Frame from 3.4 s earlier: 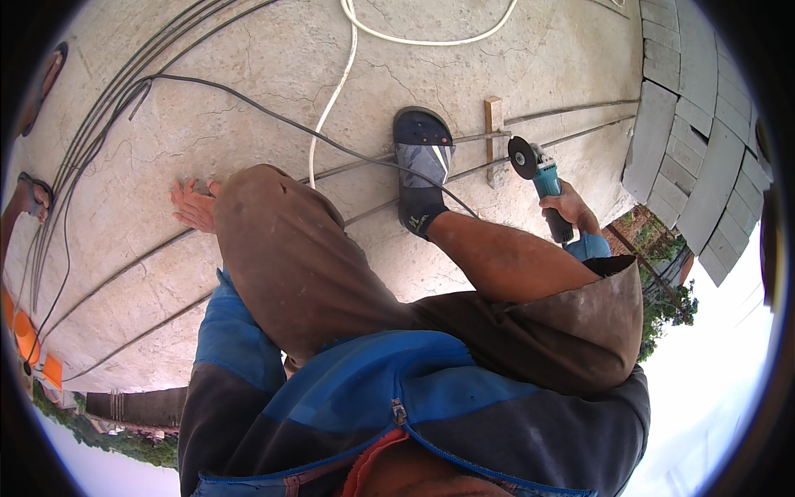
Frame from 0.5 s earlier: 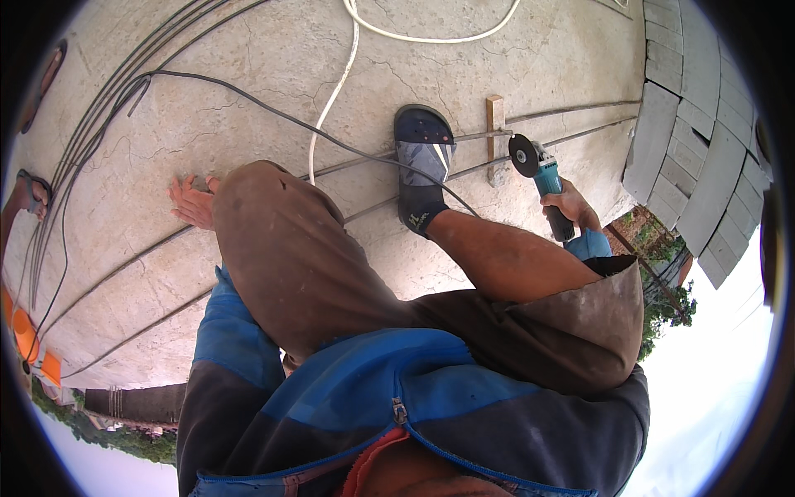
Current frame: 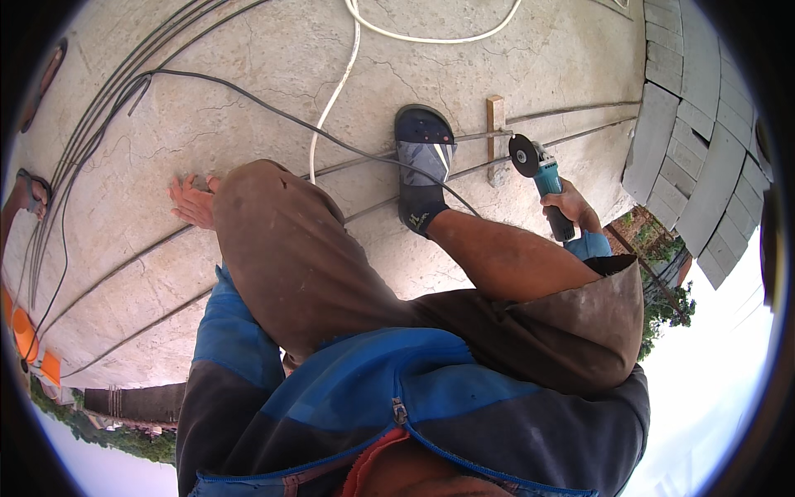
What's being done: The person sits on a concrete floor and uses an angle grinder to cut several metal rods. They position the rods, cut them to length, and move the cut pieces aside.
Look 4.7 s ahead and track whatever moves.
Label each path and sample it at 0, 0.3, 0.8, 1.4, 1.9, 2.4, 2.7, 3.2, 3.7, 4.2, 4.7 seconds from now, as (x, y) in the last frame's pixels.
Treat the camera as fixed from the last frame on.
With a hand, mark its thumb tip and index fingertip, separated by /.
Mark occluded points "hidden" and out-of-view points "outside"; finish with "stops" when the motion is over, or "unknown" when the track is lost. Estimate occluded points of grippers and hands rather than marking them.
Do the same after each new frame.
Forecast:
teal angle grinder: (547, 179) (547, 179) (548, 178) (548, 180) (548, 178) (548, 176) (547, 182) (588, 183) (606, 201) (597, 168) (520, 46)
right hand: (544, 202)/(545, 191) (543, 200)/(544, 190) (544, 199)/(545, 191) (544, 201)/(544, 191) (544, 200)/(546, 191) (544, 200)/(545, 191) (544, 202)/(545, 193) (578, 193)/(580, 182) (597, 201)/(609, 200) (600, 166)/(582, 149) (520, 64)/(490, 33)

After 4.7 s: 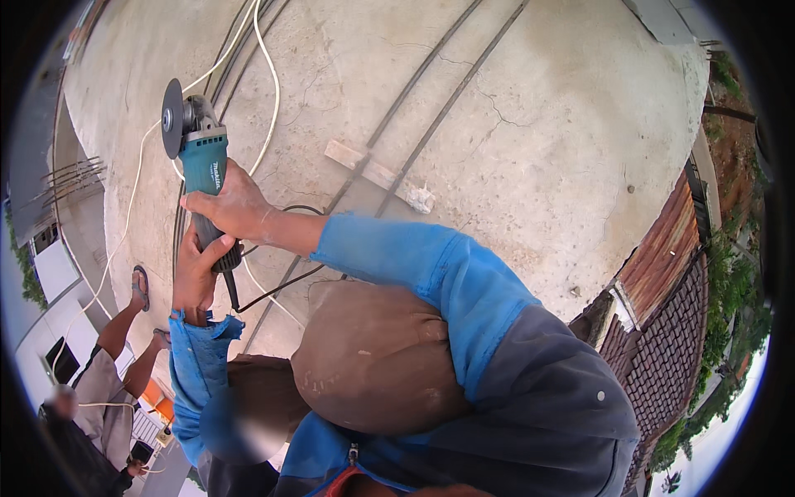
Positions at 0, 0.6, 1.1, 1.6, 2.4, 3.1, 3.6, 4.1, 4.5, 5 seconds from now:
teal angle grinder: (204, 168) (166, 231) (161, 275) (162, 267) (162, 262) (159, 265) (196, 238) (381, 165) (498, 162) (451, 184)
long steel rod: (286, 276) (286, 276) (286, 276) (286, 276) (286, 276) (286, 276) (286, 276) (286, 276) (286, 276) (258, 312)
long steel rod: (344, 276) (344, 276) (343, 292) (323, 314) (296, 301) (302, 298) (302, 298) (302, 298) (302, 298) (303, 274)
short steel rod piece: (457, 92) (457, 92) (474, 77) (454, 59) (513, 64) (467, 41) stops
left hand: (227, 237)/(225, 213) (208, 271)/(200, 238) (206, 307)/(195, 274) (205, 295)/(193, 260) (205, 292)/(193, 262) (206, 301)/(192, 280) (239, 282)/(221, 258) (391, 267)/(355, 214) (337, 249)/(331, 225) (330, 243)/(316, 234)
right hand: (186, 202)/(202, 176) (483, 55)/(500, 58) (497, 41)/(491, 42) outside (565, 37)/(549, 34) (438, 64)/(435, 59) (364, 213)/(361, 205) (369, 195)/(373, 167) (481, 196)/(479, 157) (443, 223)/(436, 197)

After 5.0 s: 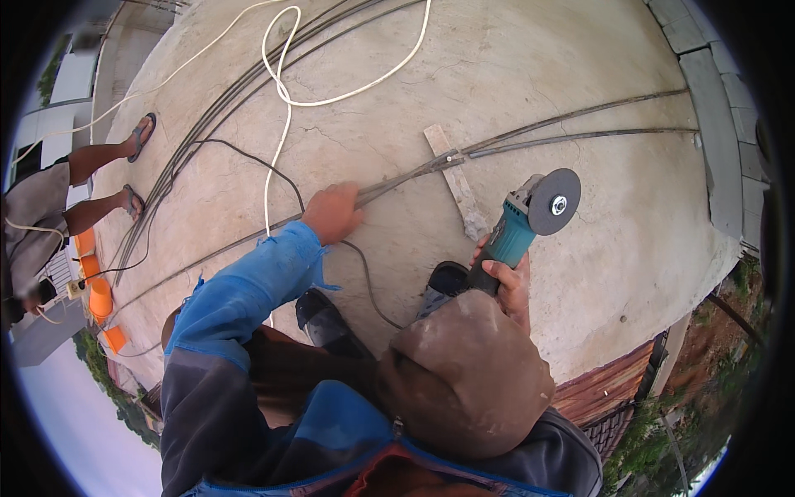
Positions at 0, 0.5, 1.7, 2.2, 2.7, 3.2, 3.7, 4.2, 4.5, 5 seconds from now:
teal angle grinder: (512, 236) (528, 238) (577, 265) (566, 257) (571, 255) (593, 266) (604, 277) (578, 255) stops
long steel rod: (255, 236) (238, 259) (337, 217) (268, 244) (332, 222) (363, 220) (414, 158) (387, 155) (387, 155) (421, 152)
long steel rod: (311, 224) (301, 255) (332, 271) (331, 274) (328, 257) (354, 247) (467, 194) (402, 247) stops
left hand: (359, 213)/(350, 196) (356, 230)/(348, 213) (363, 258)/(351, 248) (336, 282)/(336, 247) (324, 270)/(326, 246) (350, 257)/(350, 246) (543, 163)/(544, 149) (376, 258)/(383, 189) (395, 263)/(395, 208) (363, 168)/(357, 153)
right hand: (486, 264)/(490, 238) (511, 265)/(518, 227) (556, 287)/(562, 244) (548, 281)/(549, 237) (535, 282)/(539, 241) (550, 288)/(556, 248) (573, 299)/(577, 258) (555, 280)/(557, 241) (539, 277)/(544, 239) (540, 253)/(552, 248)

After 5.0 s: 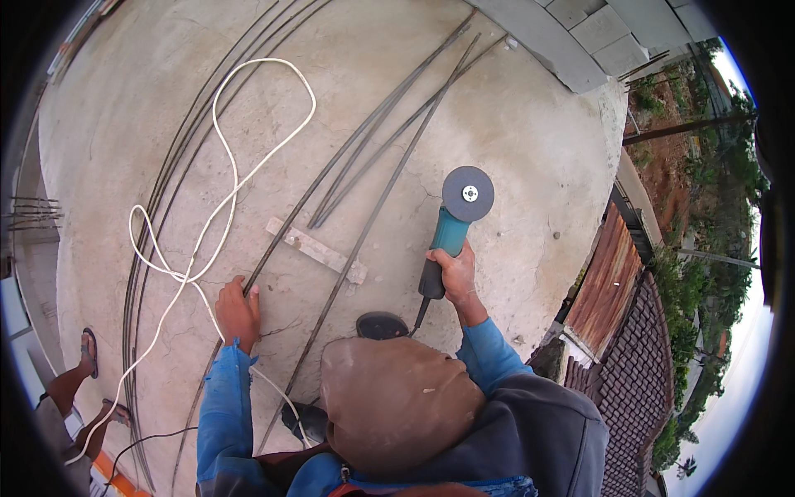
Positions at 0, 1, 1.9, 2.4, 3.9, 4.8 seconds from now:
teal angle grinder: (451, 232) (470, 231) stops
long steel rod: (263, 262) (245, 288) (270, 246) (252, 274) (263, 245) (237, 290)
long steel rod: (317, 329) (317, 329) (361, 282) (346, 310) (323, 334) (323, 334)
left hand: (253, 291)/(242, 282) (249, 290)/(245, 295) (262, 255)/(250, 252) (248, 280)/(244, 293) (266, 248)/(257, 223) (298, 246)/(284, 217)
right hand: (430, 253)/(439, 240) (419, 265)/(417, 247) (398, 171)/(410, 172) (370, 221)/(387, 224) (390, 222)/(394, 209) (366, 280)/(369, 257)

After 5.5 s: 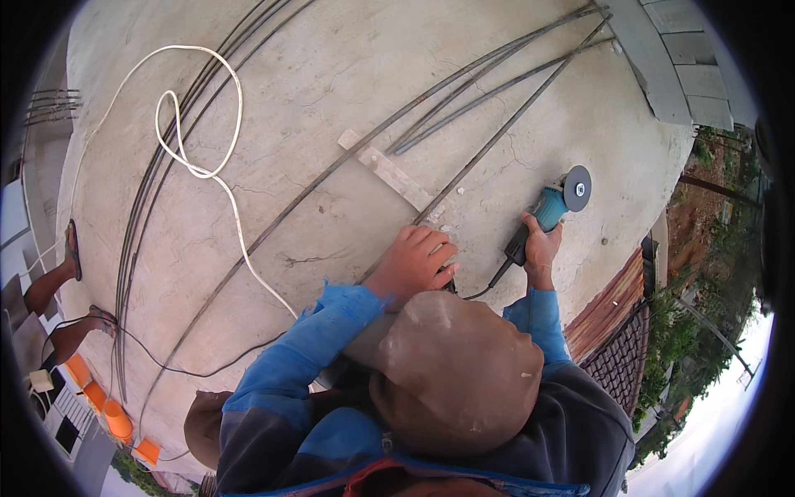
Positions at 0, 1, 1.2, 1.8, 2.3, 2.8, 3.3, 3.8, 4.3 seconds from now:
teal angle grinder: (547, 211) (473, 161) (485, 174) (533, 192) (508, 179) (421, 174) (416, 173) (430, 167) (396, 169)
long steel rod: (304, 194) (304, 194) (304, 194) (304, 194) (304, 194) (264, 241) stops
left hand: (453, 269)/(453, 250) (470, 244)/(467, 205) (476, 252)/(474, 226) (515, 264)/(516, 249) (412, 231)/(390, 216) (316, 184)/(311, 185) stops
right hand: (527, 215)/(542, 215) (484, 171)/(446, 161) (522, 175)/(455, 170) (564, 197)/(512, 196) (479, 203)/(492, 184) (428, 210)/(443, 178) (417, 207)/(433, 173) (427, 203)/(442, 173) (406, 203)/(418, 170)

